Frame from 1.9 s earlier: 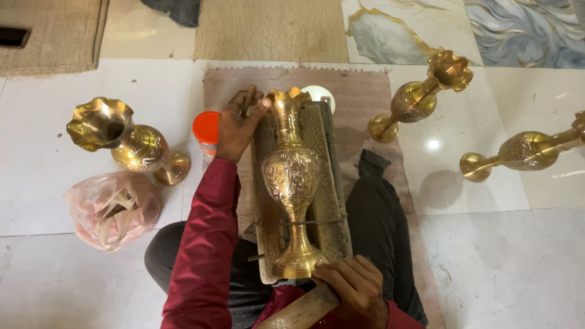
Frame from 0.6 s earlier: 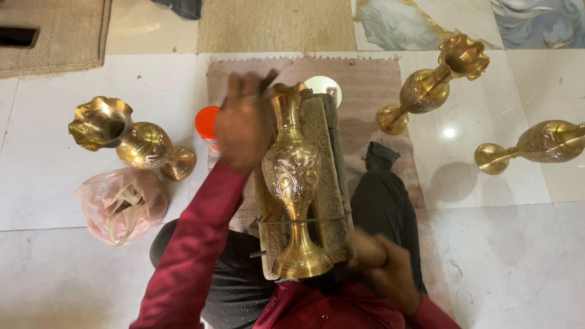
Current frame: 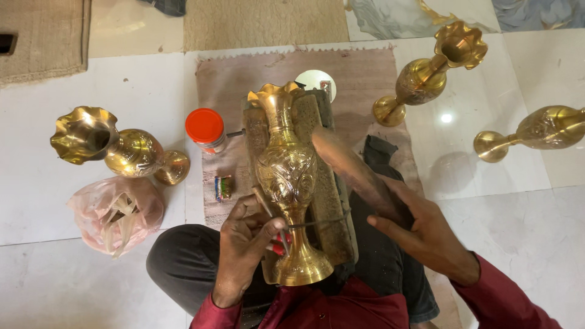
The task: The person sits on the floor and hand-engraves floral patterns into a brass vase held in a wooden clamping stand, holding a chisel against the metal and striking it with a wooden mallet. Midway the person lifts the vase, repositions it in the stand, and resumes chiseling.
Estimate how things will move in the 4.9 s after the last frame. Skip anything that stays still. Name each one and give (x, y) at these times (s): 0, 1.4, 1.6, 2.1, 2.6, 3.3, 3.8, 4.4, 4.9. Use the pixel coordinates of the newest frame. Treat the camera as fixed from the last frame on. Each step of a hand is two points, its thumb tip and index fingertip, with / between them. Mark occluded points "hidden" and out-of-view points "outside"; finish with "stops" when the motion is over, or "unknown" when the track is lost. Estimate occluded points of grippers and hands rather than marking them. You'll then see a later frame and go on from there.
wooden mallet stick: (364, 181) (326, 180) (321, 178) (347, 182) (368, 186) (357, 190) (351, 186) (330, 176) (325, 179)
small metal chisel: (271, 218) (282, 214) (283, 214) (296, 208) (311, 207) (311, 210) (314, 211) (291, 211) (286, 216)
left hand: (280, 222)/(270, 200) (294, 231)/(279, 209) (295, 231)/(280, 207) (299, 225)/(293, 199) (308, 224)/(309, 192) (304, 230)/(313, 200) (309, 228)/(315, 198) (298, 228)/(289, 204) (295, 233)/(281, 209)
right hand: (375, 223)/(376, 179) (381, 198)/(348, 167) (383, 198)/(347, 163) (404, 199)/(371, 173) (415, 208)/(390, 174) (392, 216)/(378, 185) (390, 205)/(369, 175) (384, 187)/(345, 161) (384, 184)/(334, 163)

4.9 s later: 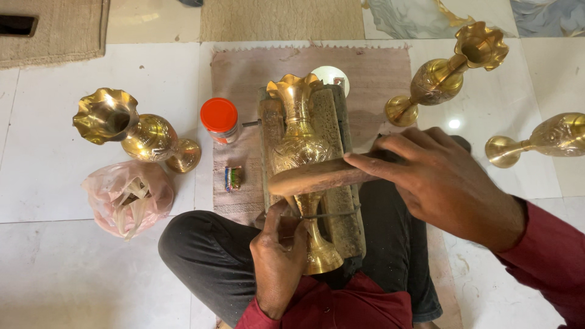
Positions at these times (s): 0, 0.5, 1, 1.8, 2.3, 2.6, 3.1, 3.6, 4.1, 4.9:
wooden mallet stick: (336, 173) (347, 166) (344, 158) (302, 149) (334, 168) (350, 172) (360, 166) (340, 162) (314, 159) (282, 155)
small metal chisel: (294, 208) (285, 208) (286, 205) (289, 206) (302, 204) (310, 205) (313, 206) (307, 207) (291, 207) (287, 211)
left hand: (303, 225)/(290, 202) (296, 218)/(284, 201) (298, 220)/(286, 195) (300, 217)/(287, 192) (305, 219)/(301, 192) (307, 222)/(309, 201) (309, 222)/(314, 203) (303, 225)/(306, 208) (299, 218)/(290, 194) (296, 219)/(277, 200)
right hand: (396, 182)/(347, 158) (407, 181)/(365, 153) (404, 173)/(364, 146) (365, 162)/(321, 132) (400, 178)/(355, 156) (411, 186)/(377, 158) (412, 185)/(381, 153) (388, 186)/(363, 146) (373, 158)/(318, 144) (346, 155)/(296, 136)

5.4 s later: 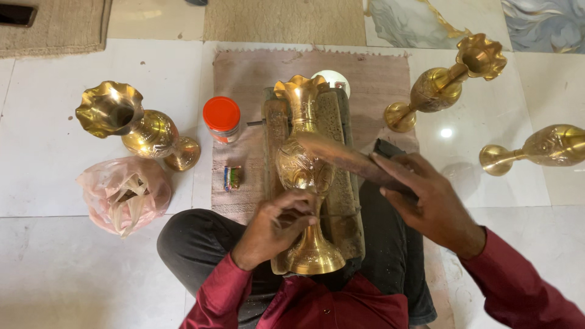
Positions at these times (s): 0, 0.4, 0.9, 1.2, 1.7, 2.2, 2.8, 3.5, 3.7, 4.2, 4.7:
wooden mallet stick: (356, 164) (375, 187) (385, 199) (403, 182) (399, 191) (369, 198) (389, 200) (369, 196) stops
small metal chisel: (313, 205) (323, 208) (325, 211) (322, 210) (320, 211) (324, 207) (335, 211) (316, 195) (324, 197) (322, 200) (320, 206)
left hand: (314, 220)/(315, 196) (317, 225)/(331, 202) (309, 223)/(333, 203) (314, 224)/(327, 203) (313, 225)/(327, 207) (318, 227)/(325, 196) (320, 228)/(337, 203) (319, 213)/(321, 186) (326, 218)/(330, 190) (321, 220)/(323, 193) (316, 226)/(321, 196)
right hand: (384, 194)/(374, 155) (395, 216)/(390, 179) (407, 220)/(401, 185) (409, 217)/(416, 174) (409, 217)/(405, 187) (402, 226)/(383, 190) (410, 228)/(406, 193) (396, 225)/(386, 189) (391, 225)/(382, 188) (388, 226)/(380, 189) (390, 224)/(386, 187)

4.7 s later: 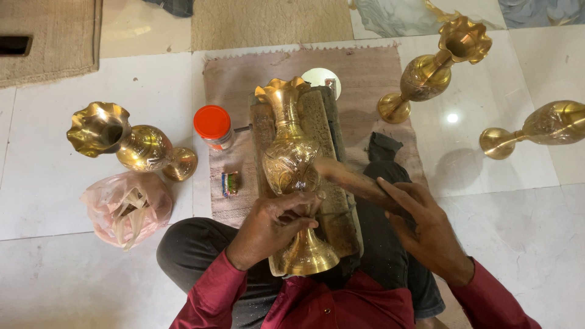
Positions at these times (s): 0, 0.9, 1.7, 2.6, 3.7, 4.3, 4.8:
wooden mallet stick: (366, 187) (373, 190) (371, 179) (387, 156) (391, 156) (370, 180) (359, 172)
small metal chisel: (315, 206) (320, 211) (312, 202) (314, 201) (314, 205) (311, 207) (303, 204)
left hand: (313, 225)/(316, 195) (314, 228)/(324, 202) (314, 224)/(314, 194) (314, 222)/(315, 193) (312, 223)/(317, 192) (309, 223)/(317, 199) (305, 220)/(301, 197)
right hand: (389, 217)/(381, 180) (413, 206)/(389, 177) (408, 198)/(383, 166) (402, 194)/(400, 150) (402, 196)/(400, 151) (412, 200)/(386, 171) (399, 187)/(371, 158)

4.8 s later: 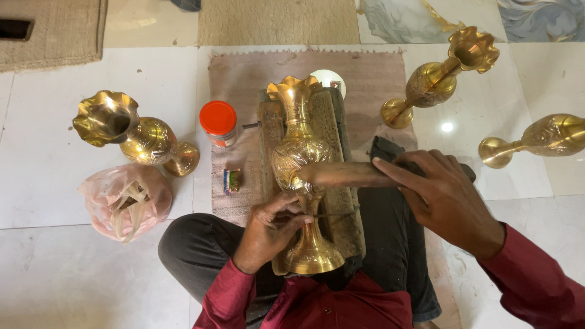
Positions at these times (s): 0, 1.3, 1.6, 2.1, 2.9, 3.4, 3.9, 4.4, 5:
wooden mallet stick: (364, 175) (349, 162) (343, 170) (373, 148) (372, 156) (357, 177) (384, 176) (387, 187) (421, 167)
small metal chisel: (305, 204) (305, 201) (306, 202) (303, 205) (304, 206) (311, 209) (329, 204) stops
left hand: (307, 220)/(304, 197) (308, 219)/(306, 196) (307, 218)/(307, 191) (305, 220)/(306, 197) (304, 220)/(305, 195) (315, 229)/(314, 198) (323, 224)/(331, 190) (324, 224)/(336, 192) (322, 225)/(335, 194)
right hand: (402, 190)/(377, 160) (382, 189)/(357, 157) (393, 183)/(360, 160) (390, 181)/(385, 137) (393, 185)/(385, 141) (384, 198)/(369, 162) (395, 204)/(392, 163) (413, 210)/(402, 177) (417, 206)/(418, 168)

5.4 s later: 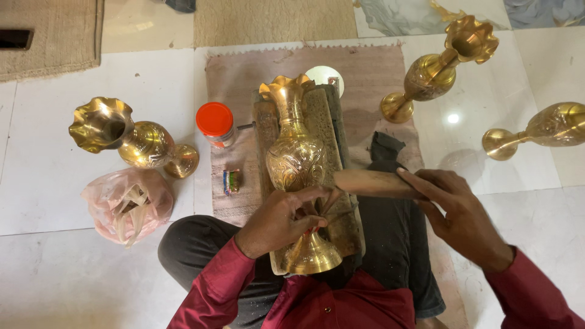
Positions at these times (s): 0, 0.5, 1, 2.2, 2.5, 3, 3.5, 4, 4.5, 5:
wooden mallet stick: (388, 185) (386, 184) (382, 154) (295, 41) (344, 86) (373, 176) (376, 189) (413, 168) (370, 183) (381, 189)
small metal chisel: (329, 203) (329, 203) (269, 192) (261, 210) (298, 210) (326, 206) (325, 208) (323, 205) (326, 201) (333, 206)
left hand: (318, 220)/(331, 190) (318, 220)/(335, 190) (284, 200)/(270, 179) (275, 211)/(253, 198) (304, 222)/(308, 204) (317, 224)/(330, 201) (316, 222)/(330, 200) (318, 222)/(327, 196) (322, 224)/(327, 191) (328, 224)/(336, 198)
right hand: (419, 208)/(406, 175) (414, 206)/(403, 174) (381, 188)/(388, 174) (281, 85)/(303, 72) (335, 131)/(345, 123) (401, 207)/(393, 167) (417, 209)/(399, 180) (414, 205)/(420, 167) (404, 208)/(388, 173) (413, 216)/(400, 182)

